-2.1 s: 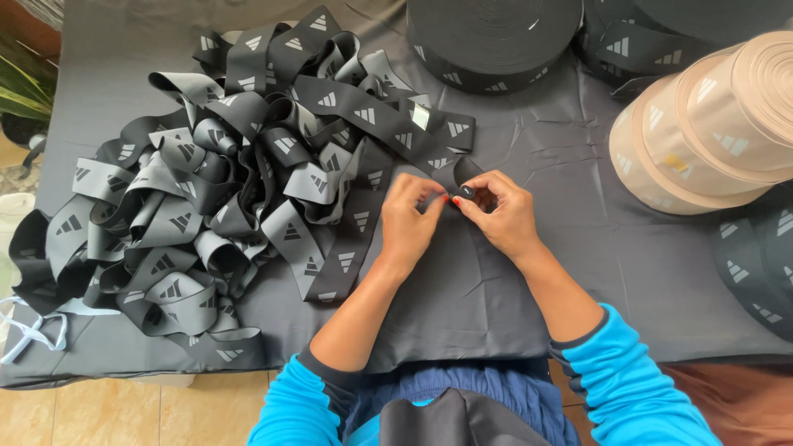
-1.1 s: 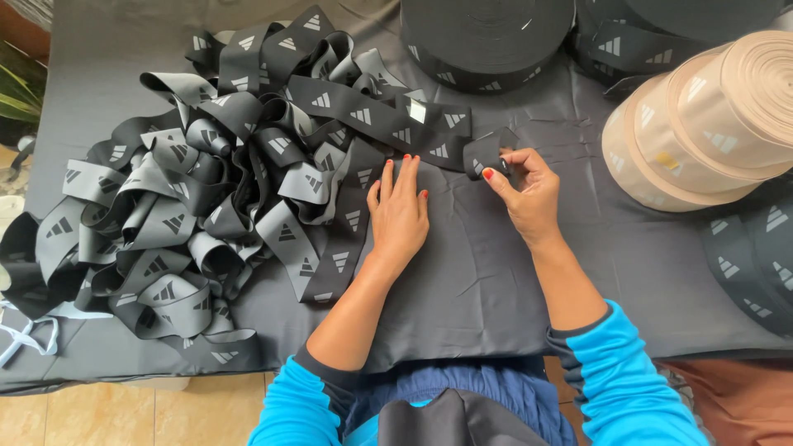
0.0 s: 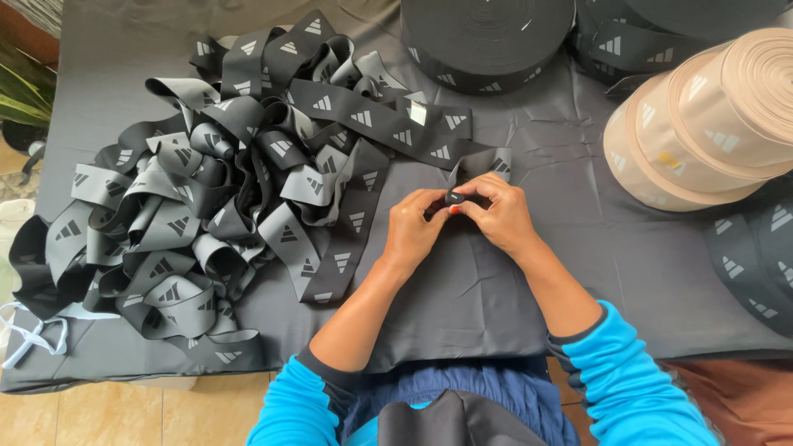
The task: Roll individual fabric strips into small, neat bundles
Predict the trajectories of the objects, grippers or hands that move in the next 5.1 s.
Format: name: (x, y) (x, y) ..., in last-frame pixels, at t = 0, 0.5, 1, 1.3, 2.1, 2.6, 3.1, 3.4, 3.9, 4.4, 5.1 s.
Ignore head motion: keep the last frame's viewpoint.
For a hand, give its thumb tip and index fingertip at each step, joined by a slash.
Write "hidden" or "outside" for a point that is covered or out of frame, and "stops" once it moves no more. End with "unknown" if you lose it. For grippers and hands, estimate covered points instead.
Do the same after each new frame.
black logo strip with rolled end: (456, 198) (447, 196) (442, 197) (442, 192) (451, 189) (451, 190) (447, 189) (445, 188) (441, 187) (447, 185) (448, 189)
left hand: (450, 211)/(449, 194) (452, 209)/(443, 195) (453, 207)/(442, 198) (450, 203)/(438, 199) (439, 197)/(444, 183) (450, 201)/(445, 184) (456, 202)/(442, 188) (455, 199)/(439, 191) (447, 199)/(435, 193) (438, 196)/(442, 180) (448, 201)/(445, 184)
right hand: (453, 205)/(459, 195) (444, 224)/(459, 163) (441, 217)/(434, 173) (448, 198)/(454, 189) (440, 197)/(449, 183) (449, 197)/(451, 186) (441, 196)/(463, 151) (452, 205)/(456, 154) (445, 197)/(450, 190) (445, 196)/(450, 179) (448, 193)/(449, 181)

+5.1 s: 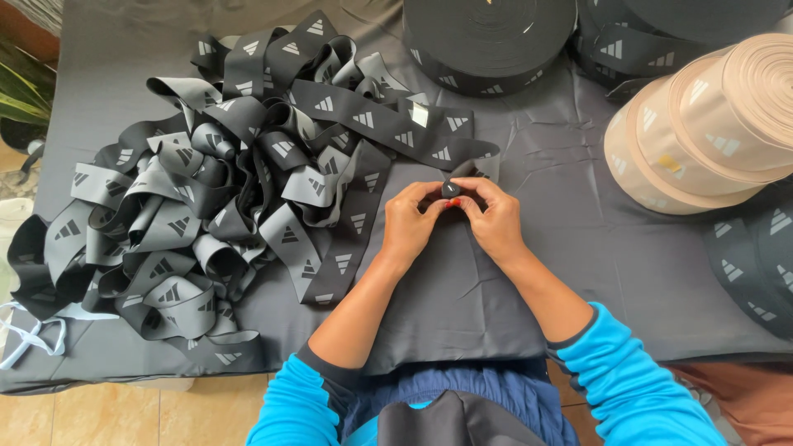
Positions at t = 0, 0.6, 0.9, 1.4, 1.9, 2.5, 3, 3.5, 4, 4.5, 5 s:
right hand: (450, 194)/(450, 182) (450, 193)/(451, 180) (437, 209)/(432, 172) (446, 193)/(458, 174) (452, 194)/(456, 181) (449, 197)/(452, 183) (460, 189)/(460, 172) (443, 200)/(440, 167) (440, 198)/(457, 187) (445, 197)/(454, 179) (453, 195)/(454, 172)

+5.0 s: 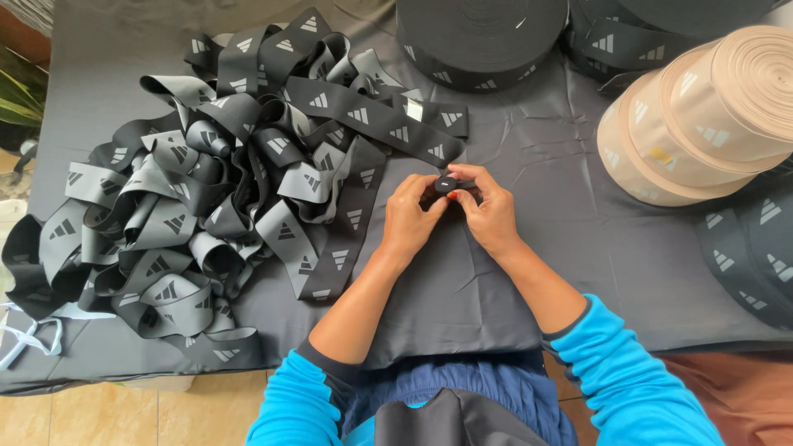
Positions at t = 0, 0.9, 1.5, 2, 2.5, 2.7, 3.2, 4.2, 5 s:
left hand: (447, 198)/(441, 179) (450, 198)/(436, 179) (447, 197)/(437, 185) (440, 199)/(444, 176) (437, 199)/(435, 182) (436, 195)/(435, 182) (431, 198)/(422, 162) (440, 196)/(436, 185) (444, 196)/(439, 175)

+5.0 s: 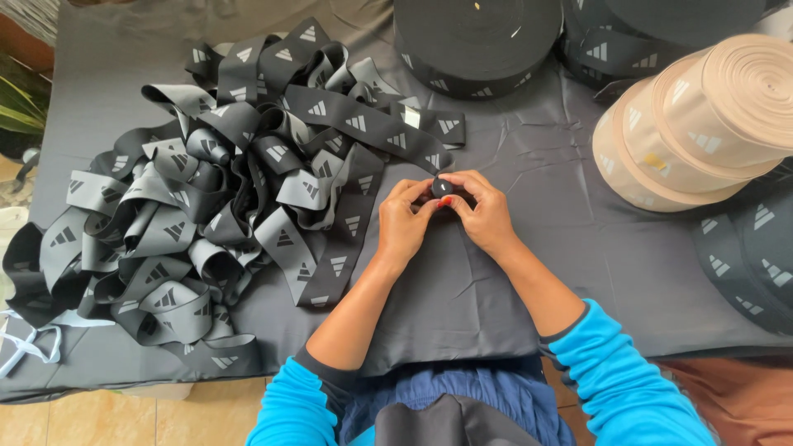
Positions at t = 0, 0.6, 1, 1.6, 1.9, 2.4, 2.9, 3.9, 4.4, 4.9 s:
black logo strip with rolled end: (442, 188) (441, 190) (439, 190) (446, 188) (444, 188) (446, 188) (440, 187) (444, 186) (443, 185) (458, 184)
right hand: (440, 195)/(441, 178) (451, 186)/(457, 156) (456, 186)/(451, 165) (436, 197)/(450, 180) (439, 201)/(453, 171) (446, 196)/(443, 179) (440, 215)/(451, 157) (431, 195)/(450, 180) (440, 192)/(441, 173) (441, 192)/(452, 173)

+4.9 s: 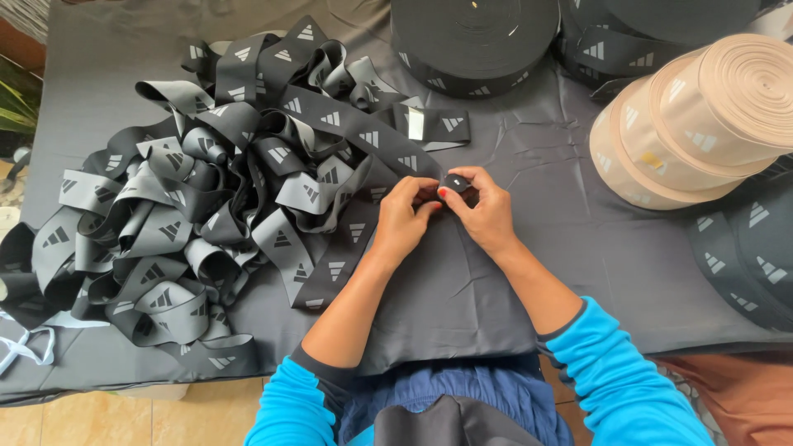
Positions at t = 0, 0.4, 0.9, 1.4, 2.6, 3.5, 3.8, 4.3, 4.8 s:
black logo strip with rolled end: (456, 183) (444, 217) (453, 203) (468, 186) (452, 195) (431, 201) (434, 194) (443, 188) (453, 188)
tangled pile of black and grey strips: (201, 198) (190, 196) (172, 193) (179, 189) stops
left hand: (440, 205)/(440, 187) (351, 168)/(359, 149) (338, 164)/(339, 168) (444, 218)/(445, 207) (448, 212)/(440, 188) (447, 211)/(433, 195) (448, 209)/(431, 192) (445, 207)/(438, 187) (435, 204)/(438, 187)
right hand: (439, 192)/(450, 172) (436, 233)/(433, 211) (441, 216)/(440, 193) (450, 194)/(458, 175) (443, 205)/(445, 181) (434, 212)/(422, 177) (436, 207)/(436, 184) (437, 195)/(451, 178) (439, 200)/(448, 177)

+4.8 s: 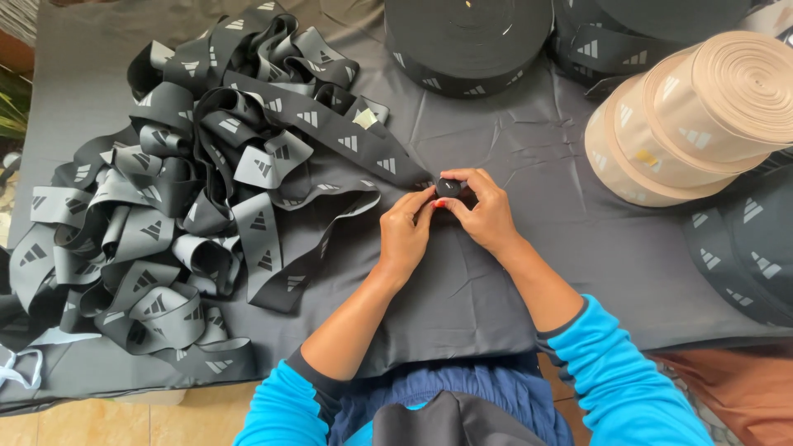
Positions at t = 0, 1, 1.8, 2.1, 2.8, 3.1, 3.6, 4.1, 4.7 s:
black logo strip with rolled end: (450, 188) (438, 195) (449, 197) (460, 194) (512, 162) (483, 181) (466, 189) (452, 191) (440, 199)
left hand: (432, 204)/(435, 187) (445, 210)/(431, 192) (442, 214)/(433, 197) (420, 215)/(419, 190) (310, 157)/(274, 122) (377, 183)/(370, 181) (451, 211)/(451, 185) (454, 205)/(444, 183) (455, 208)/(443, 189)
right hand: (436, 200)/(444, 177) (427, 210)/(436, 163) (433, 205)/(446, 185) (448, 200)/(455, 186) (510, 157)/(518, 150) (467, 183)/(480, 170) (451, 194)/(463, 178) (450, 198)/(459, 178) (442, 215)/(429, 173)

